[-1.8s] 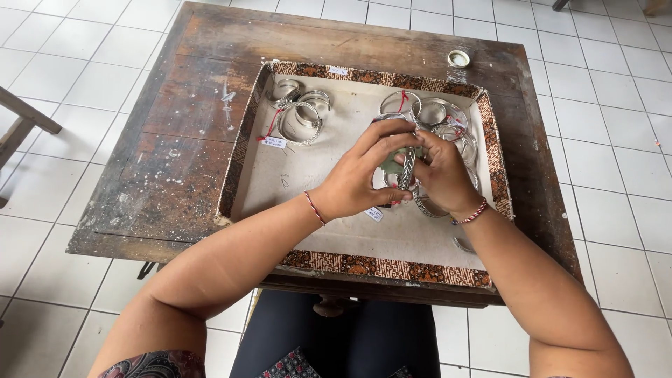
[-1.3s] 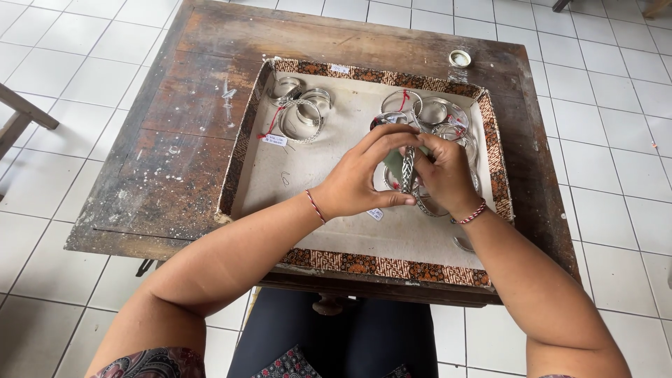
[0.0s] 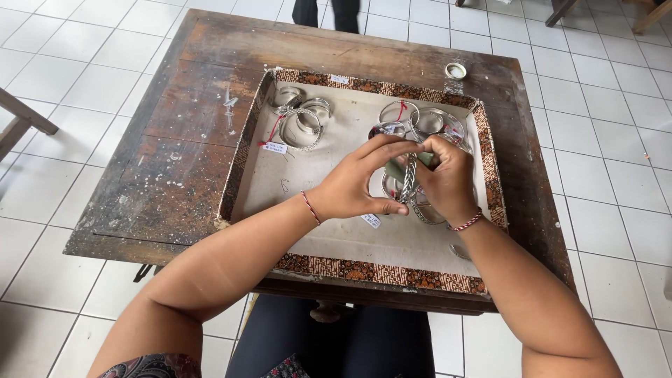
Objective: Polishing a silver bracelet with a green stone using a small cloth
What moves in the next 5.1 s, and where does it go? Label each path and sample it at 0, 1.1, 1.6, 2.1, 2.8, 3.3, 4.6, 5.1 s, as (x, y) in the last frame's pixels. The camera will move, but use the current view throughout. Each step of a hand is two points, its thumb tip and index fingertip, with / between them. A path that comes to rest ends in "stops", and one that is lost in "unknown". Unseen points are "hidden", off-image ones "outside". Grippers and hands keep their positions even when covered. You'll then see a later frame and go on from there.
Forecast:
braided silver bracelet: (410, 178) (410, 177) (391, 197) (413, 184) (398, 181) (414, 186) (411, 181) (393, 196)
small green polishing cloth: (406, 164) (403, 167) (406, 187) (401, 176) (409, 178) (401, 179) (401, 178) (408, 190)
left hand: (412, 212)/(419, 142) (416, 211)/(416, 146) (403, 182)/(416, 178) (417, 212)/(420, 156) (402, 183)/(412, 172) (418, 212)/(420, 161) (416, 210)/(418, 152) (399, 180)/(412, 183)
right hand: (416, 155)/(415, 159) (413, 150)/(417, 156) (400, 177)/(415, 175) (409, 154)/(409, 159) (406, 167)/(421, 166) (402, 160)/(406, 160) (406, 159)/(409, 155) (401, 178)/(414, 180)

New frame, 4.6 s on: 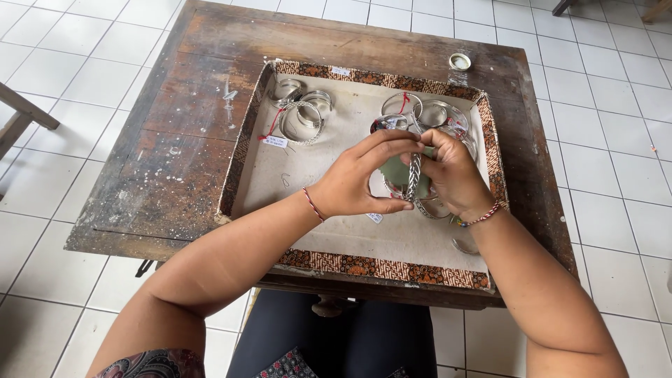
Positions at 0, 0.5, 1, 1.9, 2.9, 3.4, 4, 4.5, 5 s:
braided silver bracelet: (414, 175) (396, 190) (416, 177) (415, 176) (411, 149) (405, 148) (394, 151) (383, 146) (387, 149)
small green polishing cloth: (403, 172) (410, 185) (405, 170) (413, 163) (419, 151) (424, 150) (412, 160) (402, 162) (405, 159)
left hand: (419, 205)/(421, 146) (401, 174)/(415, 177) (417, 208)/(420, 151) (414, 208)/(419, 146) (403, 176)/(411, 116) (391, 145)/(399, 111) (384, 139)/(392, 148) (382, 133)/(390, 130) (387, 142)/(389, 144)
right hand: (408, 153)/(412, 148) (403, 173)/(417, 174) (412, 144)/(417, 153) (418, 147)/(417, 149) (428, 155)/(420, 148) (429, 142)/(422, 148) (414, 158)/(401, 161) (406, 166)/(402, 171) (403, 160)/(400, 160)

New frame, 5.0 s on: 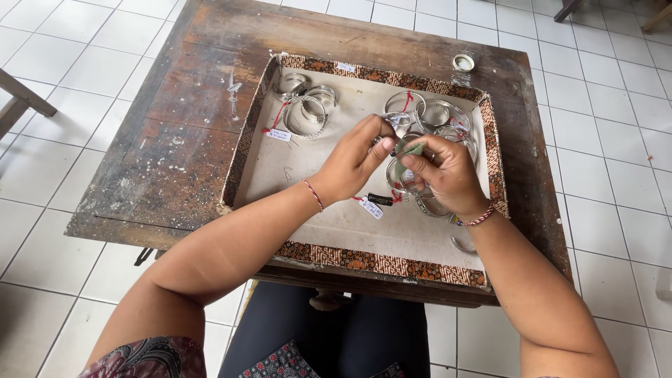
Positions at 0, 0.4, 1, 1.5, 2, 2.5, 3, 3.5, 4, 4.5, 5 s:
small green polishing cloth: (407, 156) (410, 153) (409, 163) (406, 169) (406, 175) (406, 180) (405, 179) (409, 169) (410, 165) (405, 173) (402, 171)
left hand: (391, 138)/(392, 141) (376, 124)/(383, 140) (397, 141)/(393, 155) (399, 149)/(390, 155) (396, 144)/(389, 155) (400, 151)/(392, 160) (399, 150)/(392, 160) (392, 140)/(391, 152) (379, 127)/(394, 130) (400, 151)/(401, 156) (396, 147)/(389, 165)
right hand: (405, 158)/(403, 157) (407, 152)/(403, 152) (404, 158)/(407, 167) (402, 162)/(406, 169) (401, 165)/(405, 175) (398, 163)/(403, 177) (397, 163)/(403, 178) (405, 156)/(407, 171) (406, 162)/(399, 170) stops

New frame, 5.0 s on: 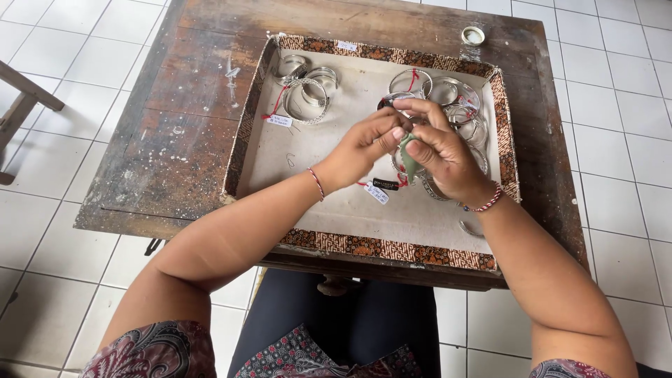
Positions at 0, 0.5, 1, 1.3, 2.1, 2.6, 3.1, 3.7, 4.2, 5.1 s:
braided silver bracelet: (403, 134) (394, 136) (398, 132) (403, 129) (391, 128) (398, 130) (396, 128) (396, 140) (404, 144) (394, 141)
small green polishing cloth: (408, 155) (412, 154) (408, 154) (412, 150) (416, 148) (412, 148) (419, 148) (416, 155) (422, 158) (406, 157)
left hand: (401, 130)/(395, 149) (388, 112)/(407, 125) (397, 119)/(388, 142) (402, 119)/(393, 135) (386, 102)/(400, 117) (397, 113)/(390, 130) (389, 109)/(393, 122) (400, 116)/(408, 132) (401, 127)/(406, 138) (396, 118)/(413, 127)
right hand: (406, 145)/(408, 157) (411, 142)/(409, 161) (407, 146)/(413, 161) (411, 139)/(414, 155) (417, 140)/(415, 152) (413, 140)/(413, 150) (415, 139)/(418, 151) (413, 147)/(420, 158) (414, 136)/(427, 158) (402, 150)/(412, 163)

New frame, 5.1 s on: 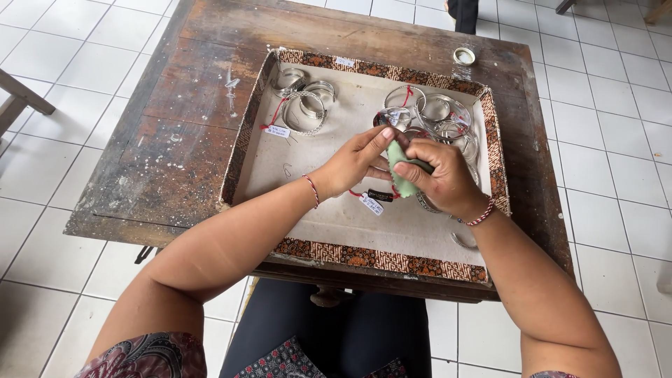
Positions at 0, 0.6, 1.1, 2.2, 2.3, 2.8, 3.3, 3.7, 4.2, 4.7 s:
braided silver bracelet: (390, 153) (393, 154) (391, 143) (405, 141) (406, 139) (395, 143) (401, 145) (390, 136) (392, 141) (389, 135)
small green polishing cloth: (401, 169) (406, 170) (405, 169) (424, 145) (424, 145) (409, 166) (425, 134) (401, 144) (394, 162) (395, 152)
left hand: (391, 131)/(407, 140) (390, 135)/(404, 139) (400, 142)/(409, 137) (401, 145)/(399, 170) (398, 143)/(398, 169) (390, 134)/(403, 133) (398, 138)/(400, 160) (397, 129)/(407, 137) (393, 136)/(403, 135) (392, 138)/(395, 131)
right hand: (397, 162)/(406, 175) (402, 158)/(411, 176) (396, 166)/(410, 172) (415, 133)/(419, 130) (417, 138)/(420, 140) (411, 159)/(400, 164) (423, 138)/(431, 134) (428, 140)/(418, 143) (405, 160)/(400, 167) (402, 155)/(410, 150)

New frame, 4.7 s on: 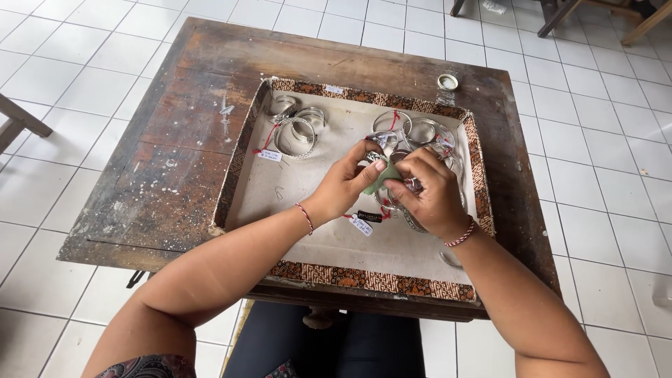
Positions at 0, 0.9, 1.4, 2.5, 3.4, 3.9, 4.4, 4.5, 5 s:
braided silver bracelet: (376, 161) (377, 177) (372, 189) (378, 170) (388, 168) (389, 173) (386, 171) (386, 170) (392, 163)
small green polishing cloth: (382, 176) (387, 177) (384, 178) (383, 185) (390, 193) (397, 186) (395, 187) (399, 186) (414, 173)
left hand: (379, 163)/(383, 156) (374, 162)/(390, 163) (378, 166)/(390, 193) (378, 161)/(386, 158) (386, 166)/(378, 177) (387, 176)/(383, 183) (389, 168)/(378, 183) (382, 159)/(374, 182) (378, 158)/(377, 178)
right hand: (389, 179)/(396, 175) (388, 183)/(395, 167) (387, 190)/(390, 177) (389, 186)/(390, 192) (395, 185)/(389, 191) (393, 176)/(400, 190) (388, 178)/(393, 189) (397, 174)/(401, 184) (421, 157)/(412, 173)

